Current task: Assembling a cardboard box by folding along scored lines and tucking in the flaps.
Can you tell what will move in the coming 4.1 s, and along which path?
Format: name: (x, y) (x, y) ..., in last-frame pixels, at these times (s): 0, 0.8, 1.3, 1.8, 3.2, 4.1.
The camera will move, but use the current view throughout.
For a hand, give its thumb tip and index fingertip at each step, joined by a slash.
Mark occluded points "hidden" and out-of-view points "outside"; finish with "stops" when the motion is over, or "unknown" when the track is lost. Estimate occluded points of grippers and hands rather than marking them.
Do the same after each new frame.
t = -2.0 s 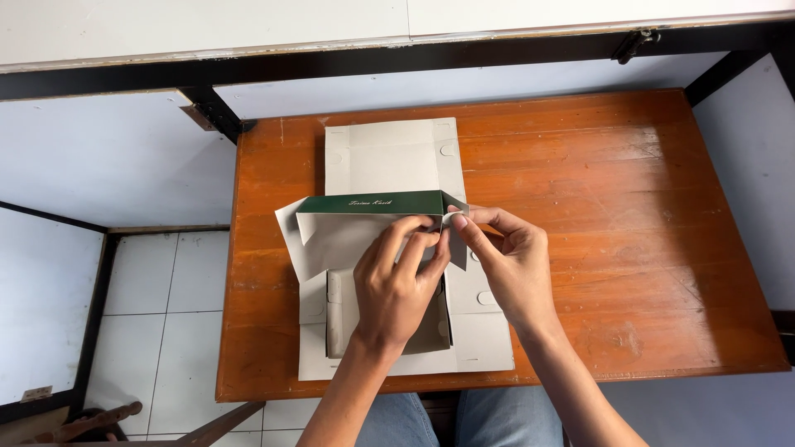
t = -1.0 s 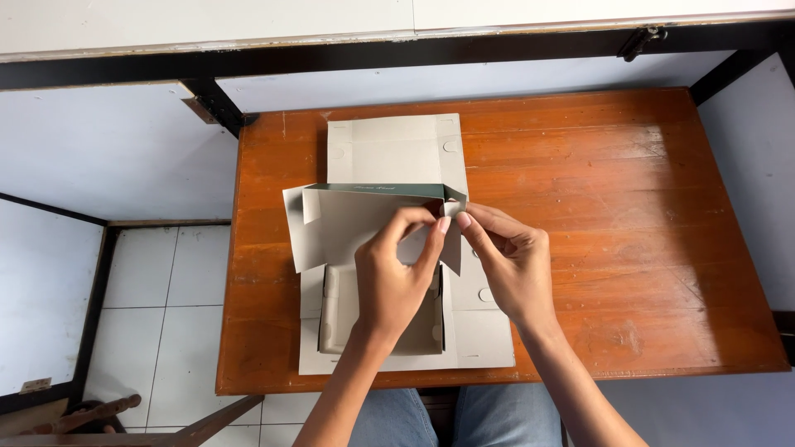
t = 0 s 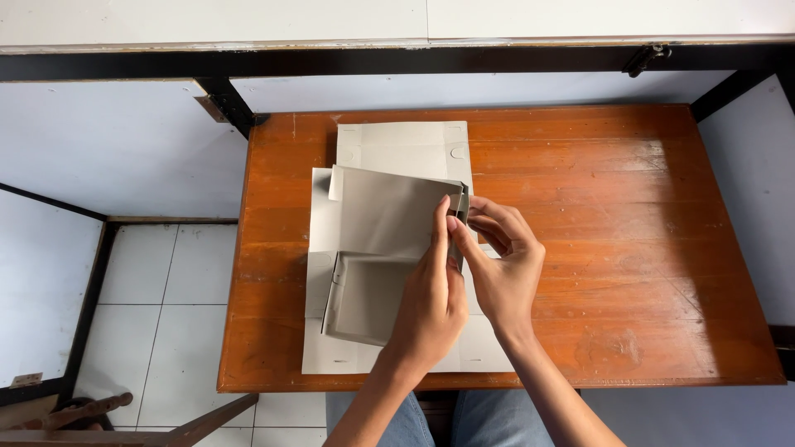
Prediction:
green printed cardboard box: (388, 255) (395, 250) (389, 256) (392, 269) (375, 279) (356, 281)
left hand: (448, 266)/(446, 203) (410, 181)/(435, 162) (430, 196)/(453, 174) (435, 185)/(452, 185) (320, 236)/(306, 211) (301, 233)/(308, 226)
right hand: (448, 221)/(468, 200) (442, 204)/(464, 184) (452, 200)/(456, 184) (447, 207)/(455, 200) (323, 223)/(335, 212) (328, 235)/(334, 230)

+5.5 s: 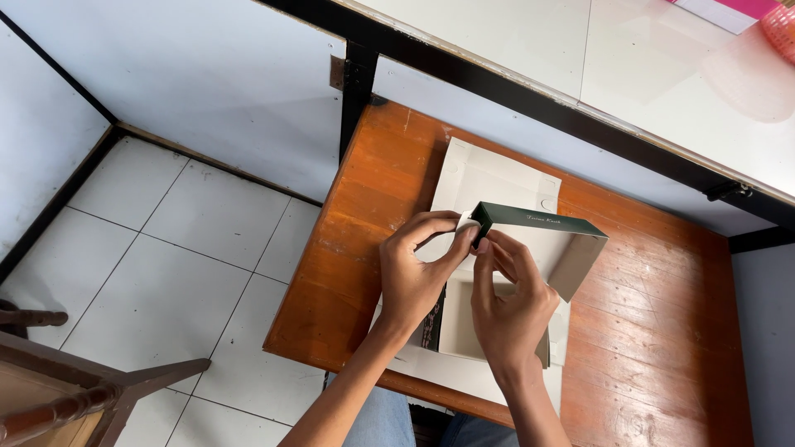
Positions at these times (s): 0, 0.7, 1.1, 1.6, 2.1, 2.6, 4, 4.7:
green printed cardboard box: (503, 284) (505, 280) (506, 277) (511, 276) (513, 273) (519, 270) (523, 291) (514, 298)
left hand: (474, 228)/(469, 228) (473, 230)/(468, 233) (469, 231)/(466, 233) (469, 228)/(471, 226) (468, 229)/(464, 228) (468, 237)/(464, 225) (459, 242)/(460, 244) (449, 251)/(446, 256)
right hand: (487, 243)/(482, 235) (481, 245)/(485, 248) (476, 245)/(486, 236) (473, 244)/(479, 233) (471, 238)/(478, 227) (480, 224)/(474, 222) (594, 276)/(594, 307) (592, 283)/(590, 307)

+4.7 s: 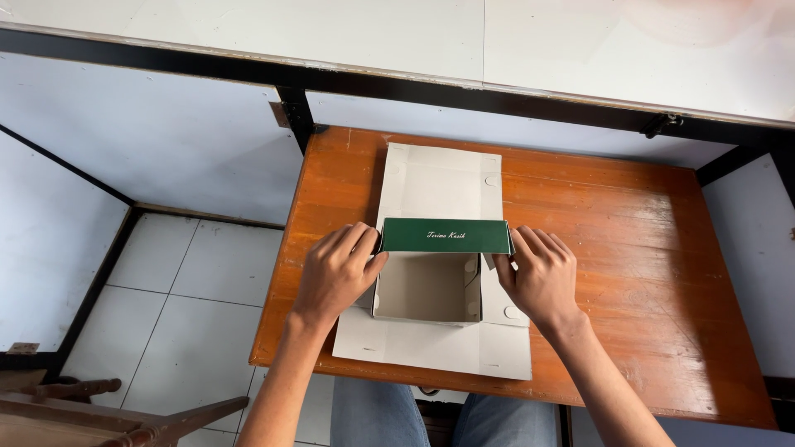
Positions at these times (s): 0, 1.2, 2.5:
green printed cardboard box: (437, 268) (438, 306) (430, 299)
left hand: (375, 241)/(372, 245) (361, 310)/(369, 278) (369, 335)/(374, 305)
right hand: (509, 240)/(512, 262) (473, 361)/(482, 288) (459, 347)/(466, 293)

